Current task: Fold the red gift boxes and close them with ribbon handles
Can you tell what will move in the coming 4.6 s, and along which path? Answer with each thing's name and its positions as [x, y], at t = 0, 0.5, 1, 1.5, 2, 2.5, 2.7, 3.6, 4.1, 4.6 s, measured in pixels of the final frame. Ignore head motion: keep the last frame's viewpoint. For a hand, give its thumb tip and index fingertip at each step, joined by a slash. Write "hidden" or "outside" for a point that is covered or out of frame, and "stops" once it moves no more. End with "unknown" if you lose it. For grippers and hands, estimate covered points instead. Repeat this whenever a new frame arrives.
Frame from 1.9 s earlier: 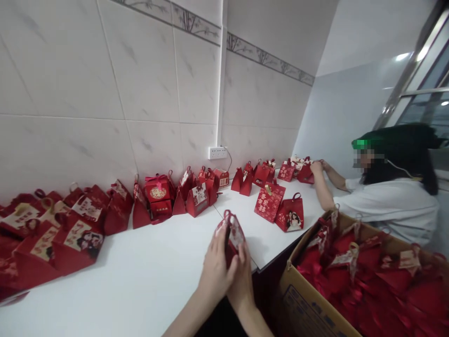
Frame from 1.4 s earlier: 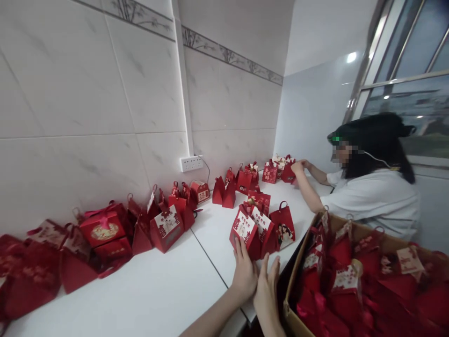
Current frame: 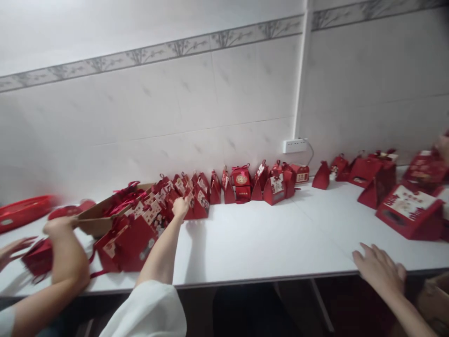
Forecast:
red gift box with cartoon wedding couple: [184, 199] [205, 245] [245, 243] outside outside [278, 227] [264, 221] [262, 223] [264, 226] [264, 229]
left hand: [187, 194]/[183, 194] [185, 242]/[188, 244] [248, 259]/[237, 239] outside/[304, 291] [327, 267]/[309, 274] [268, 195]/[266, 204] [254, 196]/[253, 204] [258, 212]/[257, 213] [258, 214]/[258, 215] [260, 216]/[259, 216]
right hand: [360, 249]/[361, 244] [360, 249]/[357, 244] [352, 253]/[348, 245] [350, 289]/[339, 287] [322, 255]/[319, 263] [272, 204]/[268, 203] [259, 203]/[256, 204] [262, 210]/[261, 212] [262, 214]/[260, 213] unknown

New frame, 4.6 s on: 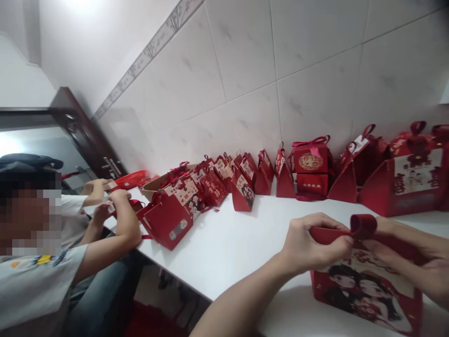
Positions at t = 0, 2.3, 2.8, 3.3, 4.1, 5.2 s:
red gift box with cartoon wedding couple: [365, 279] [439, 287] [338, 212] [378, 236] [389, 260] [367, 276]
left hand: [353, 241]/[349, 239] [374, 285]/[400, 263] [323, 207]/[322, 203] [360, 242]/[332, 217] [355, 239]/[325, 215] [356, 233]/[344, 234]

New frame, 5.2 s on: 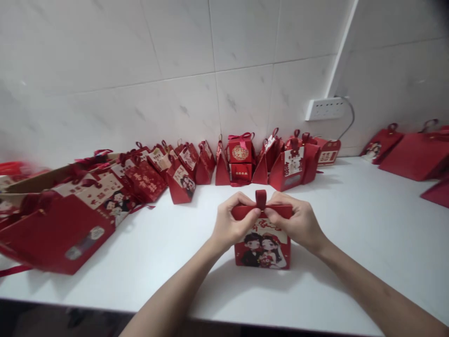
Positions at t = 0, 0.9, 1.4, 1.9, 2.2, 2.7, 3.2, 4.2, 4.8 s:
red gift box with cartoon wedding couple: [262, 238] [264, 226] hidden hidden hidden hidden hidden hidden hidden
left hand: [258, 208]/[252, 211] [224, 189]/[232, 196] [230, 197]/[232, 201] [421, 307]/[373, 270] unknown
right hand: [262, 209]/[263, 215] [276, 196]/[270, 200] [439, 334]/[361, 288] unknown

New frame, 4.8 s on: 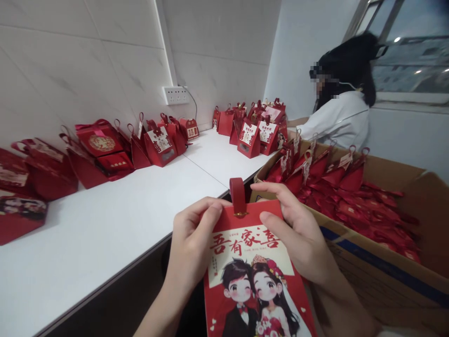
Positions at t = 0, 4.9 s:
right hand: [259, 212]/[251, 189] [3, 301]/[16, 296]

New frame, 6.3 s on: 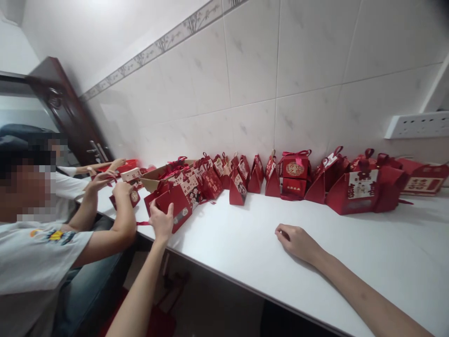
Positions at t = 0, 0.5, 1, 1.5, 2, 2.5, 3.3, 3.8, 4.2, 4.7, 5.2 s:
red gift box with clear window: [173, 208] [278, 233] [311, 233] [308, 233] [309, 234] [306, 235] [306, 233] [307, 232] [309, 235] stops
left hand: [170, 203]/[157, 199] [271, 220]/[267, 215] [316, 201]/[313, 204] [313, 203]/[314, 210] [308, 201]/[308, 209] [309, 202]/[308, 209] [310, 202]/[308, 208] [309, 203]/[308, 210] [311, 209]/[308, 215] [312, 213]/[311, 214] [312, 212]/[311, 216]
right hand: [278, 230]/[277, 238] [296, 209]/[293, 196] [321, 204]/[322, 194] [313, 214]/[314, 207] [315, 214]/[315, 211] [313, 213]/[313, 208] [315, 214]/[315, 210] [316, 215]/[316, 210] [320, 217]/[319, 211] [322, 215]/[321, 213] [321, 214]/[320, 216]

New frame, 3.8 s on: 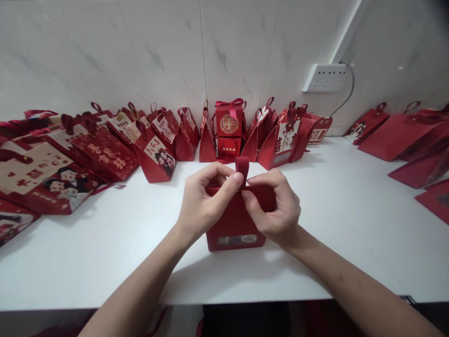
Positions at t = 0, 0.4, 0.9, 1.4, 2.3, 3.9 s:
left hand: [239, 177]/[238, 187] [242, 184]/[238, 194] [243, 189]/[242, 191] stops

